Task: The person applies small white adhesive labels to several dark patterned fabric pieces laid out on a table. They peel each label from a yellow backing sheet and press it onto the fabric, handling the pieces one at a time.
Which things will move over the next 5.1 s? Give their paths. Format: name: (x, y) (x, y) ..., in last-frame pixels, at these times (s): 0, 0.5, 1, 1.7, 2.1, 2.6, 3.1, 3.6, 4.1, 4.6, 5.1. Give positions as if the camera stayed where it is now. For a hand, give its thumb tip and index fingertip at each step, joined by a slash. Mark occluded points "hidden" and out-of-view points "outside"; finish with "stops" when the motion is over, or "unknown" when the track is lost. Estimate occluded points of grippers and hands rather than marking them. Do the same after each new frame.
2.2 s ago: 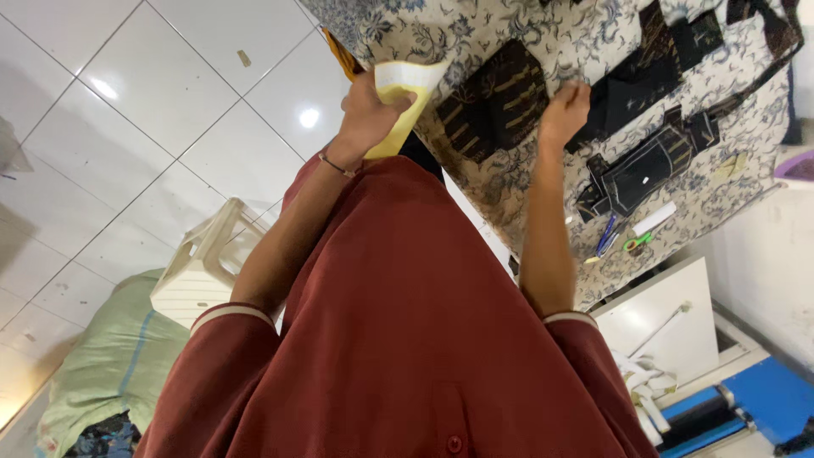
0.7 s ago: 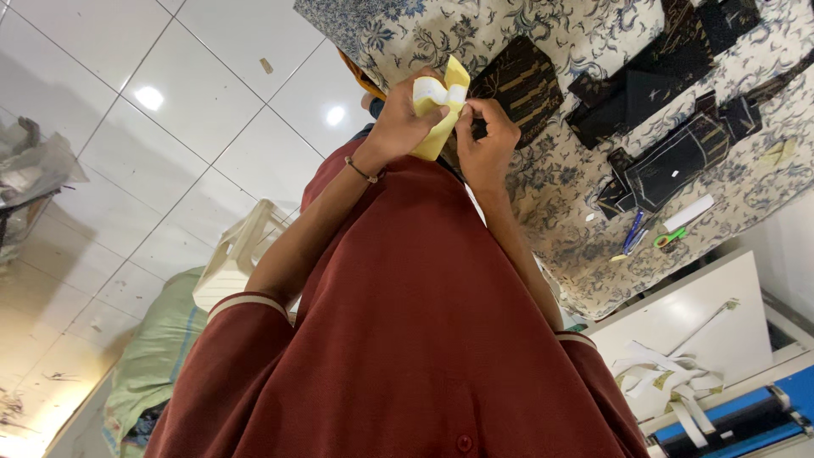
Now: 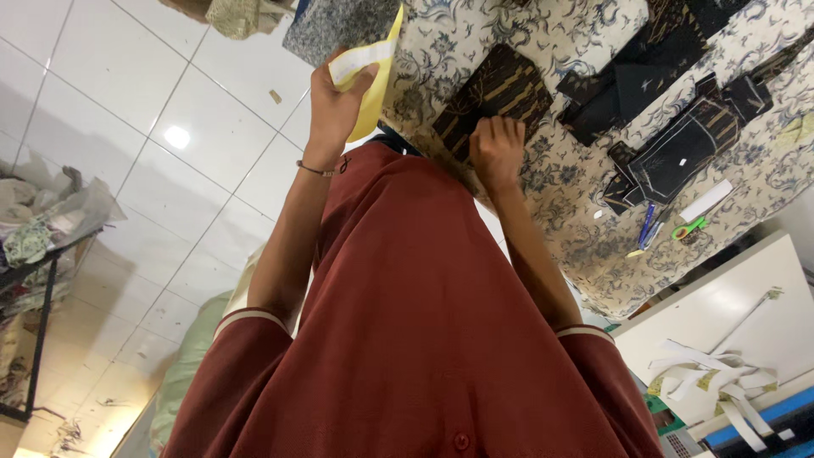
yellow label backing sheet: (373, 81) (384, 87) (385, 100) (391, 122) (417, 125) (416, 137) (419, 135) (417, 130) (378, 127) (395, 120) (398, 115)
left hand: (374, 69)/(374, 61) (386, 62)/(371, 66) (376, 70)/(374, 44) (387, 99)/(386, 98) (419, 112)/(424, 96) (425, 115)/(428, 107) (426, 118)/(429, 109) (403, 105)/(408, 96) (363, 94)/(357, 94) (378, 89)/(373, 77) (381, 82)/(375, 72)
right hand: (485, 125)/(484, 128) (456, 154)/(464, 137) (470, 140)/(475, 130) (536, 90)/(538, 88) (430, 117)/(444, 103) (436, 122)/(446, 112) (440, 122)/(444, 112) (472, 121)/(474, 116) (482, 120)/(484, 123) (457, 149)/(468, 133) (463, 143)/(463, 139)

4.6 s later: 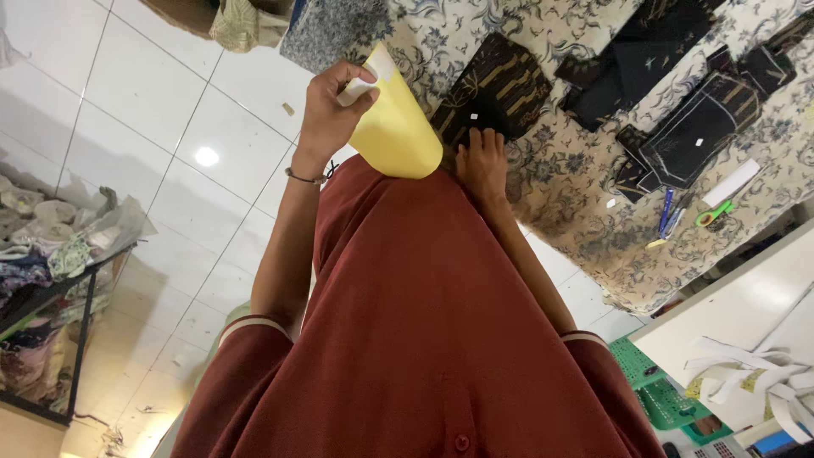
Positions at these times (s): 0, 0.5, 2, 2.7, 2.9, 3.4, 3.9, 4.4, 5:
yellow label backing sheet: (394, 121) (397, 115) (421, 153) (379, 116) (365, 113) (364, 108) (369, 101) (382, 122) (400, 146)
small white label: hidden hidden hidden (480, 133) (478, 127) (474, 117) hidden hidden hidden
left hand: (376, 91)/(370, 81) (378, 85)/(372, 76) (422, 123)/(426, 108) (352, 91)/(352, 80) (334, 86)/(329, 85) (336, 88)/(329, 87) (339, 88)/(330, 86) (356, 106)/(352, 95) (393, 124)/(398, 91)
right hand: (463, 147)/(473, 130) (469, 140)/(469, 136) (439, 122)/(443, 114) (484, 136)/(485, 136) (487, 123)/(488, 127) (461, 142)/(472, 128) (469, 137)/(472, 133) (552, 55)/(553, 55) (403, 121)/(409, 113)

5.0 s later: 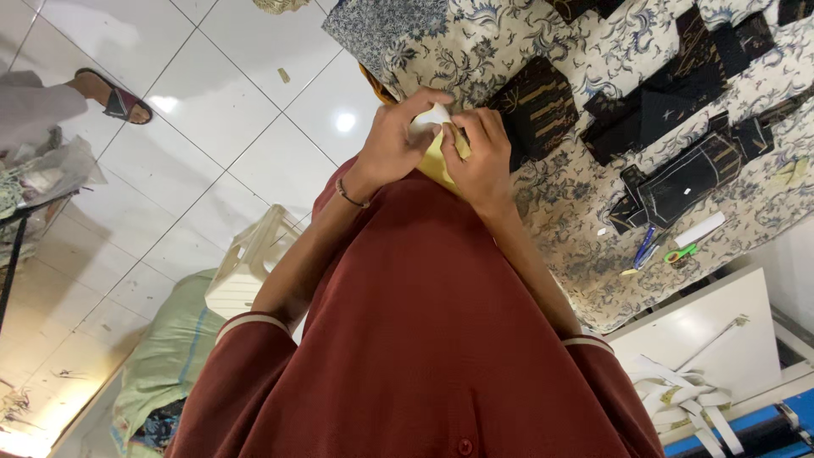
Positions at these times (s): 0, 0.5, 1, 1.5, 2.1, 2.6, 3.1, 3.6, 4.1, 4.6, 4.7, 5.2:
yellow label backing sheet: (439, 150) (445, 166) (431, 123) (429, 101) (453, 142) (437, 131) (430, 127) (437, 134) (469, 149) (470, 170) (469, 168) (420, 118)
left hand: (435, 127)/(449, 97) (434, 140)/(460, 108) (399, 100)/(413, 75) (391, 84)/(389, 69) (446, 127)/(453, 104) (415, 113)/(422, 89) (409, 108)/(411, 83) (415, 116)/(419, 95) (467, 132)/(477, 109) (464, 148)/(485, 122) (463, 145)/(484, 120) (391, 99)/(399, 75)
right hand: (445, 126)/(455, 119) (456, 135)/(459, 125) (506, 143)/(508, 142) (487, 161)/(489, 152) (460, 129)/(471, 114) (495, 146)/(503, 134) (501, 148)/(504, 145) (588, 93)/(586, 91) (476, 138)/(488, 128) (481, 148)/(486, 139) (486, 147)/(490, 138) (513, 140)/(513, 142)

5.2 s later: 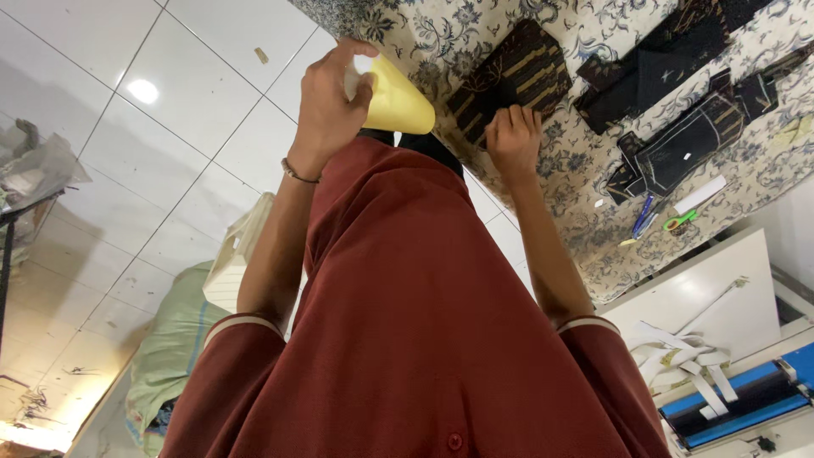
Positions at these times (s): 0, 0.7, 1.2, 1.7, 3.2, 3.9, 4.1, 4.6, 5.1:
yellow label backing sheet: (396, 100) (411, 111) (409, 110) (435, 129) (453, 153) (409, 95) (405, 97) (408, 97) (404, 103)
left hand: (364, 82)/(369, 56) (389, 86)/(393, 66) (386, 88)/(389, 67) (407, 114)/(417, 91) (434, 149)/(468, 111) (376, 91)/(383, 66) (370, 91)/(376, 66) (373, 92)/(373, 70) (375, 108)/(374, 77)
right hand: (498, 116)/(498, 119) (468, 117)/(478, 105) (506, 109)/(508, 106) (477, 107)/(480, 98) (467, 135)/(465, 129) (492, 108)/(496, 102) (477, 129)/(482, 123) (476, 119)/(483, 112) (522, 110)/(525, 107)

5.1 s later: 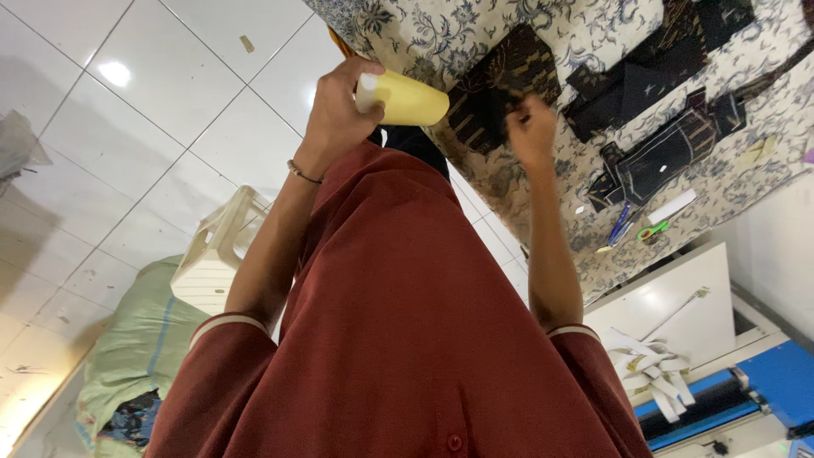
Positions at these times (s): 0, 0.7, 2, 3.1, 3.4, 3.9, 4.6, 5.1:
yellow label backing sheet: (407, 99) (458, 133) (436, 143) (446, 133) (373, 66) (374, 68) (392, 80) (416, 112)
small white label: hidden hidden hidden (491, 99) (500, 125) (486, 105) (486, 105) hidden
left hand: (378, 102)/(378, 71) (447, 130)/(443, 78) (443, 117)/(455, 108) (433, 109)/(445, 97) (354, 38)/(360, 32) (346, 52)/(347, 44) (376, 61)/(369, 61) (410, 96)/(410, 97)
right hand: (517, 114)/(520, 112) (471, 108)/(474, 96) (458, 117)/(469, 103) (497, 108)/(495, 104) (503, 134)/(504, 129) (480, 119)/(485, 121) (476, 129)/(479, 123) (548, 93)/(543, 88)

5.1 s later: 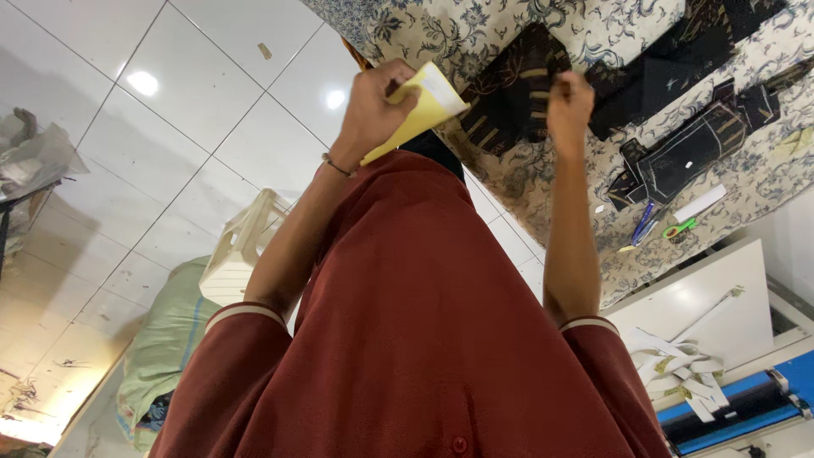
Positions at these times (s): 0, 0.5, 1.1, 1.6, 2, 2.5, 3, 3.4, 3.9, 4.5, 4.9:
yellow label backing sheet: (420, 108) (451, 127) (470, 131) (406, 98) (407, 111) (391, 145) (402, 150) (442, 143) (444, 174) (401, 175) (380, 183)
dark gold-patterned fabric stack: (514, 89) (539, 75) (539, 75) (539, 75) (539, 75) (529, 52) (507, 53) (511, 66) stops
left hand: (413, 92)/(414, 93) (455, 116)/(454, 117) (461, 124)/(472, 119) (395, 76)/(404, 68) (394, 84)/(392, 81) (376, 126)/(379, 131) (391, 137)/(389, 142) (435, 129)/(435, 134) (445, 150)/(438, 145) (388, 155)/(390, 154) (367, 166)/(368, 166)
right hand: (557, 84)/(551, 79) (463, 116)/(473, 103) (480, 125)/(486, 119) (516, 116)/(518, 119) (508, 108)/(507, 96) (498, 107)/(500, 89) (513, 73)/(512, 74) (545, 58)/(540, 52) (450, 146)/(451, 139) (495, 101)/(498, 104) (489, 116)/(495, 112)

